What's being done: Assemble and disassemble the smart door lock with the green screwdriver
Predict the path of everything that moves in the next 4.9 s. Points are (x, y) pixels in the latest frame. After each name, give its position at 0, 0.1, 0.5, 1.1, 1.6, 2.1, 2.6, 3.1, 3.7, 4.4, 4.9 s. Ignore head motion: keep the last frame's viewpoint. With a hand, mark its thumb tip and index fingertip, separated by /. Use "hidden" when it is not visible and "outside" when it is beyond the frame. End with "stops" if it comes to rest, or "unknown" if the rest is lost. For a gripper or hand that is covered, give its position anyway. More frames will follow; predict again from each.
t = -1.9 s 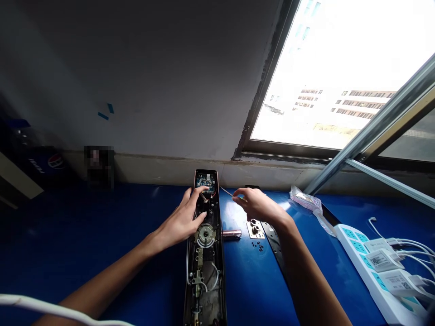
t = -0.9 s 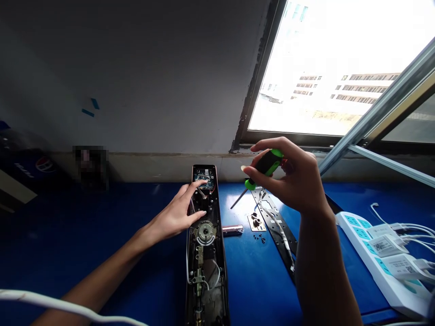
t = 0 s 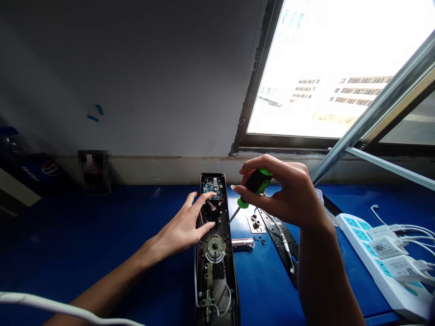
green and black screwdriver: (250, 191) (248, 191) (235, 192) (237, 202) (239, 198) (240, 198) (242, 198) (240, 196) (241, 195) (240, 195) (243, 189)
left hand: (213, 223)/(216, 194) (213, 223)/(216, 195) (212, 223)/(214, 195) (212, 224)/(215, 193) (210, 224)/(214, 191) (211, 226)/(214, 193) (211, 226)/(213, 195) (211, 227)/(213, 195) (212, 227)/(212, 193) (219, 232)/(222, 213) (222, 227)/(222, 216)
right hand: (236, 192)/(243, 180) (234, 192)/(240, 180) (224, 192)/(227, 183) (231, 200)/(217, 188) (235, 200)/(219, 179) (235, 202)/(220, 176) (238, 196)/(223, 175) (235, 199)/(222, 173) (230, 196)/(224, 180) (230, 197)/(222, 179) (244, 194)/(230, 176)

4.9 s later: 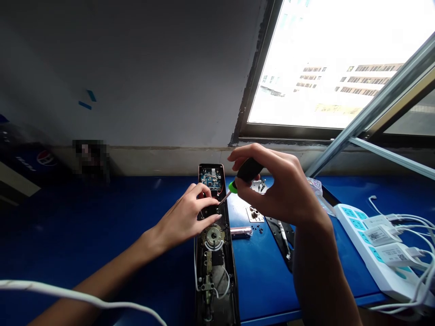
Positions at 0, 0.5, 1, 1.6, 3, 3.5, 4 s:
green and black screwdriver: (241, 177) (267, 180) (283, 188) (277, 184) (214, 188) stops
left hand: (220, 216)/(220, 206) (225, 209)/(228, 211) (243, 209)/(248, 216) (230, 206)/(236, 204) (205, 216)/(205, 199) (207, 221)/(204, 205) (208, 221)/(205, 201)
right hand: (243, 183)/(229, 164) (264, 184)/(252, 166) (281, 190)/(265, 173) (275, 189)/(259, 171) (200, 192)/(204, 178) (207, 194)/(204, 189) (209, 191)/(207, 184)

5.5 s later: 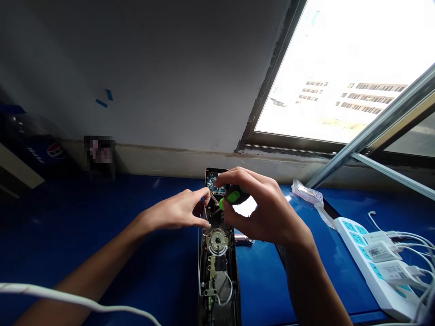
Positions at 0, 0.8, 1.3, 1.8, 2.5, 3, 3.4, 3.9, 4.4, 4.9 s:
green and black screwdriver: (229, 198) (232, 196) (233, 196) (232, 197) (235, 194) (234, 191) (249, 188) (278, 184) (291, 194) (297, 194)
right hand: (227, 202)/(214, 187) (231, 199)/(216, 183) (226, 200)/(218, 184) (229, 197)/(219, 185) (228, 196)/(223, 185) (234, 195)/(220, 177) (249, 191)/(241, 171) (275, 188)/(264, 167) (288, 197)/(275, 180) (294, 198)/(282, 186)

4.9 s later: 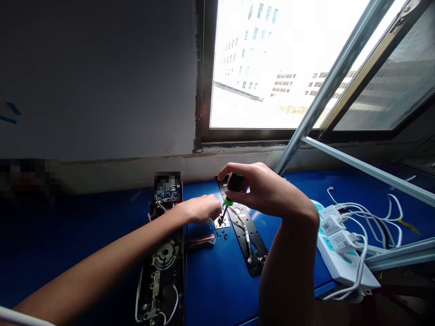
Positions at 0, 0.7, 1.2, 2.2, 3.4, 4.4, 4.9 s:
green and black screwdriver: (232, 190) (195, 179) (164, 181) (157, 191) (167, 191) (170, 189) (172, 184)
left hand: (206, 220)/(211, 223) (166, 212)/(172, 212) (163, 221)/(173, 210) (167, 223)/(174, 217) (165, 222)/(163, 203) (164, 221)/(169, 203) (170, 220)/(174, 205)
right hand: (229, 195)/(219, 184) (190, 185)/(182, 161) (161, 184)/(154, 166) (163, 198)/(133, 174) (154, 197)/(153, 181) (165, 193)/(151, 173) (173, 183)/(156, 168)

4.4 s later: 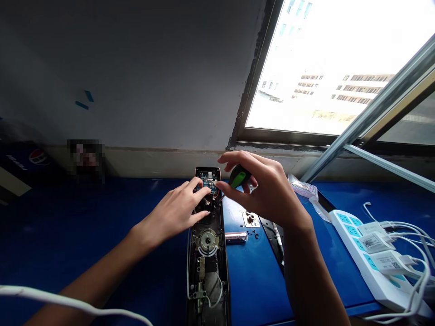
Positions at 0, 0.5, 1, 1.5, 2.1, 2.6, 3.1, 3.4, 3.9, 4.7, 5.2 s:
green and black screwdriver: (235, 181) (239, 176) (262, 170) (239, 177) (241, 178) (238, 179) (236, 181) (236, 179) (235, 181) (234, 188) (233, 182)
left hand: (205, 211)/(209, 194) (213, 211)/(216, 197) (214, 203)/(216, 204) (208, 201)/(212, 200) (213, 212)/(217, 204) stops
right hand: (228, 184)/(219, 164) (238, 176)/(227, 159) (260, 170)/(255, 151) (240, 180)/(225, 164) (240, 182)/(228, 165) (238, 181)/(224, 164) (236, 183)/(221, 169) (236, 180)/(222, 168) (235, 182)/(221, 169) (229, 192)/(218, 175) (233, 187)/(218, 169)

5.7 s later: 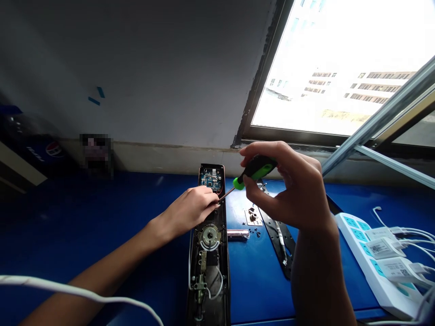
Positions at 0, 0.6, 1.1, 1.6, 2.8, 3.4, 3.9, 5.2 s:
green and black screwdriver: (249, 173) (268, 171) (289, 194) (290, 193) (211, 161) (204, 169) (209, 174) (209, 182)
left hand: (218, 204)/(217, 209) (225, 203)/(229, 205) (243, 210)/(247, 217) (245, 213)/(245, 219) (193, 193)/(200, 192) (194, 204)/(205, 203) (193, 203)/(202, 202) (194, 200)/(198, 204)
right hand: (251, 179)/(241, 158) (266, 180)/(258, 156) (285, 197)/(275, 183) (287, 198)/(276, 184) (206, 164)/(209, 141) (198, 172)/(198, 151) (196, 174)/(204, 164) (202, 175)/(194, 166)

